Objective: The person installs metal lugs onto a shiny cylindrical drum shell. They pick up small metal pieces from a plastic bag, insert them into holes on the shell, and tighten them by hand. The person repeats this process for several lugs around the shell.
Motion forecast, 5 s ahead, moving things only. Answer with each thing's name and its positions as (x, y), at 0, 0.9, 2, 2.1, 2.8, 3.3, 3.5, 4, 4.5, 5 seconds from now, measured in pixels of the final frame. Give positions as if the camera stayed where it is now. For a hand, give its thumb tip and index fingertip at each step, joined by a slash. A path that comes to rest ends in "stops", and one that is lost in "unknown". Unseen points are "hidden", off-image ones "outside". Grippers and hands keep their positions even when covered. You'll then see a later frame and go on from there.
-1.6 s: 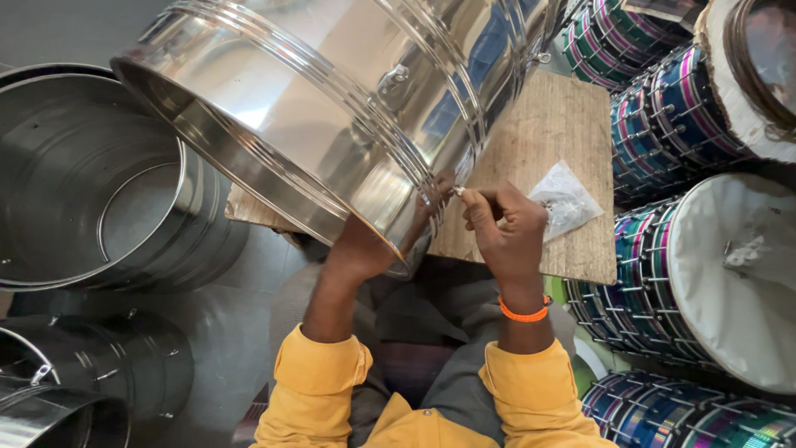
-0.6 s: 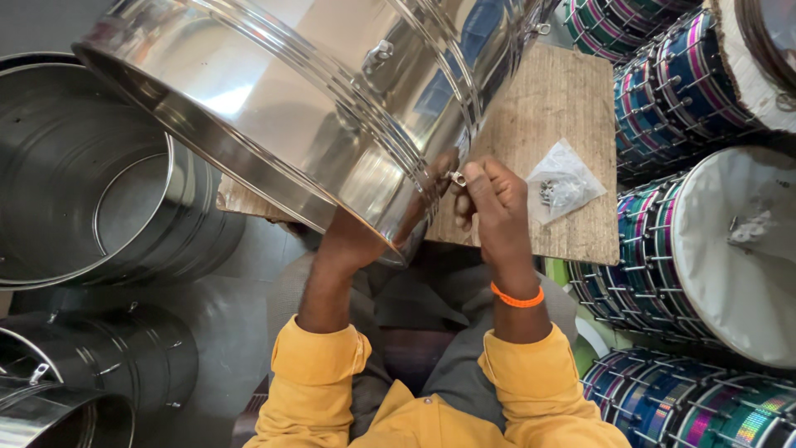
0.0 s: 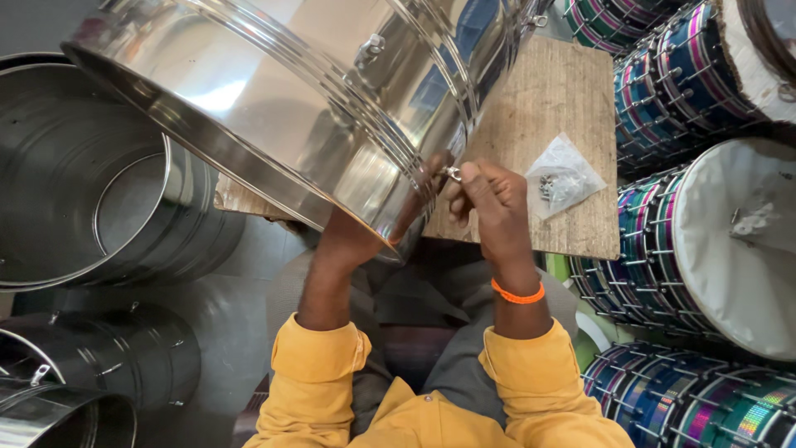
shiny steel drum shell: (321, 90) (317, 94) (316, 91) (313, 87) (311, 88) (325, 88) (310, 93) (311, 93) (324, 116) (491, 204)
small metal lug: (453, 173) (453, 172) (449, 169) (449, 171) (448, 172) (447, 174) (449, 178) (451, 176) (453, 174) (372, 92)
left hand: (406, 212)/(401, 185) (405, 211)/(401, 191) (402, 210)/(397, 192) (407, 210)/(402, 197) (402, 208)/(398, 186) (404, 211)/(403, 195) (402, 212)/(400, 186) (401, 214)/(400, 199) (402, 202)/(399, 183) (400, 265)/(383, 233)
right hand: (466, 169)/(455, 187) (457, 177)/(466, 171) (454, 177)/(461, 166) (451, 174)/(459, 165) (455, 173)/(460, 176) (458, 169)/(452, 192) (460, 174)/(458, 176) (453, 180)/(457, 164) (455, 180)/(463, 166) (617, 163)/(617, 159)

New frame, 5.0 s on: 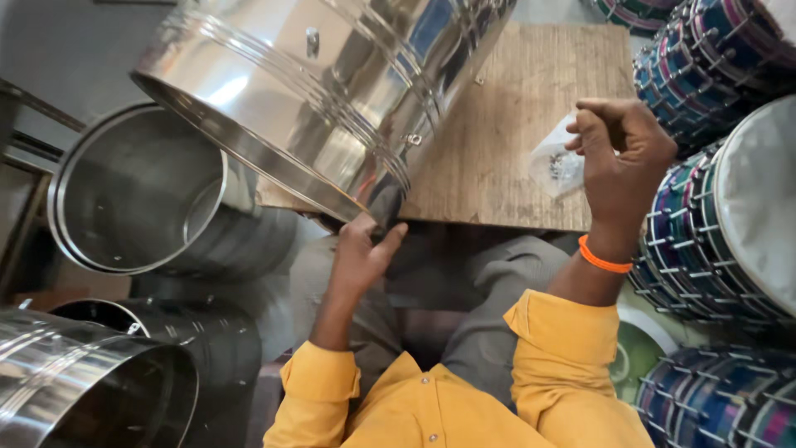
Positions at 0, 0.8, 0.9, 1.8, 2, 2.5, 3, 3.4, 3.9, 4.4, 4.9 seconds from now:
shiny steel drum shell: (330, 87) (331, 94) (327, 98) (358, 83) (341, 72) stops
left hand: (405, 232)/(392, 207) (389, 186)/(379, 164) (386, 179)/(374, 156) (420, 242)/(395, 200) (411, 251)/(385, 213) (392, 248)/(371, 225) (404, 257)/(406, 243) (399, 257)/(405, 251) (402, 260)/(409, 254) (411, 259)/(417, 253) (429, 280)/(429, 261)
right hand: (584, 113)/(584, 110) (625, 132)/(622, 130) (620, 134)/(617, 131) unknown

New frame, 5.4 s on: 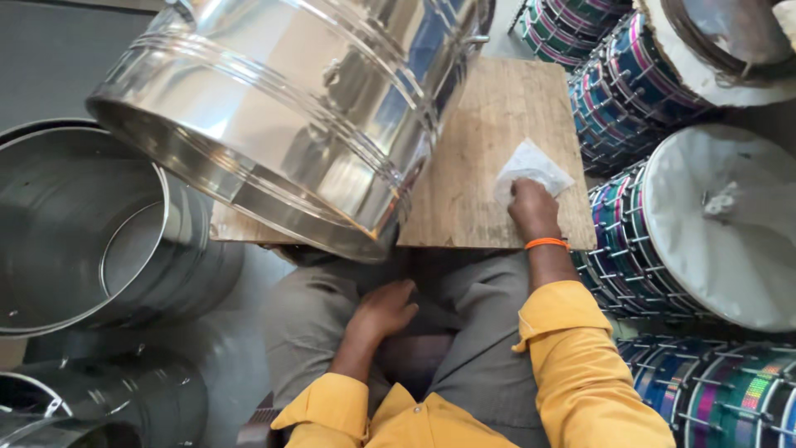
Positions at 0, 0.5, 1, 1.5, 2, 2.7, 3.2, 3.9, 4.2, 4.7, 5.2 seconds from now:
small metal lug: hidden hidden hidden (521, 179) (527, 184) (530, 177) (488, 216) (428, 272) (421, 278) (426, 271) (425, 273)
left hand: (415, 307)/(410, 286) (421, 310)/(417, 292) (422, 312)/(417, 295) (421, 314)/(417, 295) (425, 317)/(421, 300) (427, 310)/(424, 292) (424, 281)/(421, 266) (421, 281)/(418, 277) stops
right hand: (516, 194)/(514, 189) (518, 185)/(514, 180) (514, 186)/(516, 178) (523, 179)/(524, 176) (532, 183)/(534, 182) (533, 181)/(536, 173) (462, 247)/(458, 235) (429, 275)/(426, 272) stops

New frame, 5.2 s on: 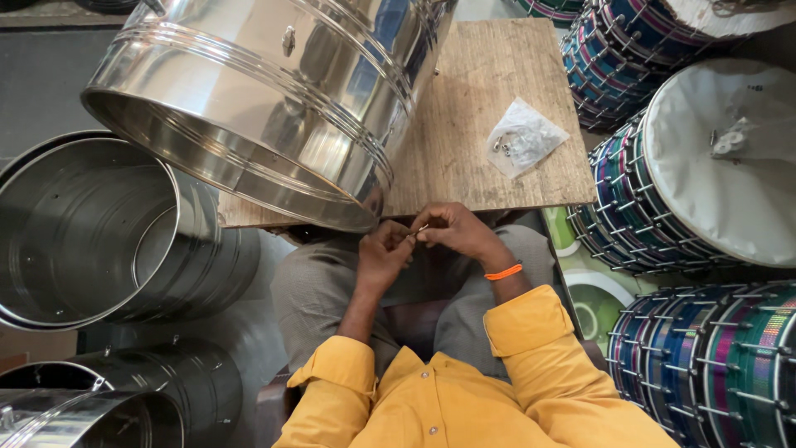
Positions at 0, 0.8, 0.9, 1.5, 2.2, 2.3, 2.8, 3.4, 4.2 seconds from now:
shiny steel drum shell: (274, 92) (274, 92) (274, 92) (274, 92) (290, 71) (282, 76) (298, 58) (301, 66) (299, 74)
small metal lug: (419, 230) (438, 198) (437, 197) (416, 141) (404, 125) (403, 129) (403, 129) (395, 138) (397, 140)
left hand: (413, 237)/(409, 236) (412, 265)/(412, 263) (410, 265)/(411, 265) (348, 235)/(352, 231) (372, 146)/(377, 133) (374, 146)/(376, 138) (385, 145)/(384, 132) (384, 152)/(390, 142) (377, 154)/(379, 139)
right hand: (418, 233)/(414, 227) (444, 198)/(438, 190) (445, 197)/(440, 188) (425, 141)/(430, 130) (418, 132)/(422, 120) (417, 135)/(419, 121) (410, 136)/(409, 119) (402, 143)/(400, 130) (403, 144)/(403, 132)

